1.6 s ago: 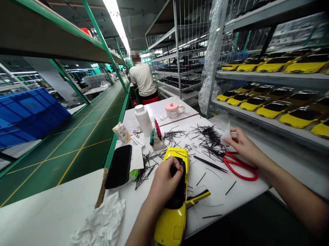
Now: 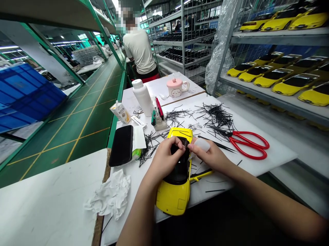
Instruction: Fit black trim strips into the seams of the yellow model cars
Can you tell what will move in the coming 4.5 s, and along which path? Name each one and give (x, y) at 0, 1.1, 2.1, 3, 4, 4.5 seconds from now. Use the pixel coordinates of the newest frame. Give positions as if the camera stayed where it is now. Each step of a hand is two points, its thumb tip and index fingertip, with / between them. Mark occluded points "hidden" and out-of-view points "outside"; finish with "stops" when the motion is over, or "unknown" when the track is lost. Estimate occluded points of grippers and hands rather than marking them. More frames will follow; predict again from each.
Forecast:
small translucent glue bottle: (201, 145) (243, 122) stops
black tweezers: (221, 146) (211, 142) (218, 138) (206, 148) stops
left hand: (184, 148)/(181, 151) (188, 151)/(186, 155) (189, 154)/(187, 155) (178, 146)/(179, 144) stops
right hand: (188, 146)/(194, 153) (222, 147)/(216, 145) (200, 148)/(202, 146) (193, 158)/(197, 161) (194, 158)/(196, 157) (192, 158)/(195, 158)

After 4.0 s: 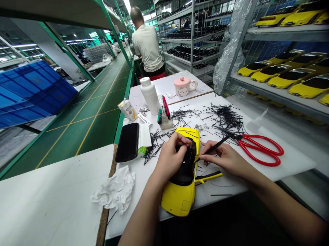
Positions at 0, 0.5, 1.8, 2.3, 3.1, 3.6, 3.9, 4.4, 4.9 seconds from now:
thin pick stick: hidden hidden hidden hidden (153, 118) (181, 100) (208, 119) (204, 137) (203, 138)
left hand: (185, 146)/(185, 146) (185, 146)/(186, 145) (184, 148)/(187, 146) (184, 147)/(186, 146) (181, 152)/(187, 150) (193, 155)/(198, 146) (193, 151)/(199, 144) (195, 150)/(199, 143) (195, 150)/(199, 143)
right hand: (200, 159)/(202, 158) (198, 159)/(201, 159) (197, 160)/(200, 159) (200, 155)/(204, 156) (154, 116)/(156, 114) (194, 85)/(194, 93) (217, 116)/(219, 127) (207, 137)/(210, 145) (205, 140)/(208, 146)

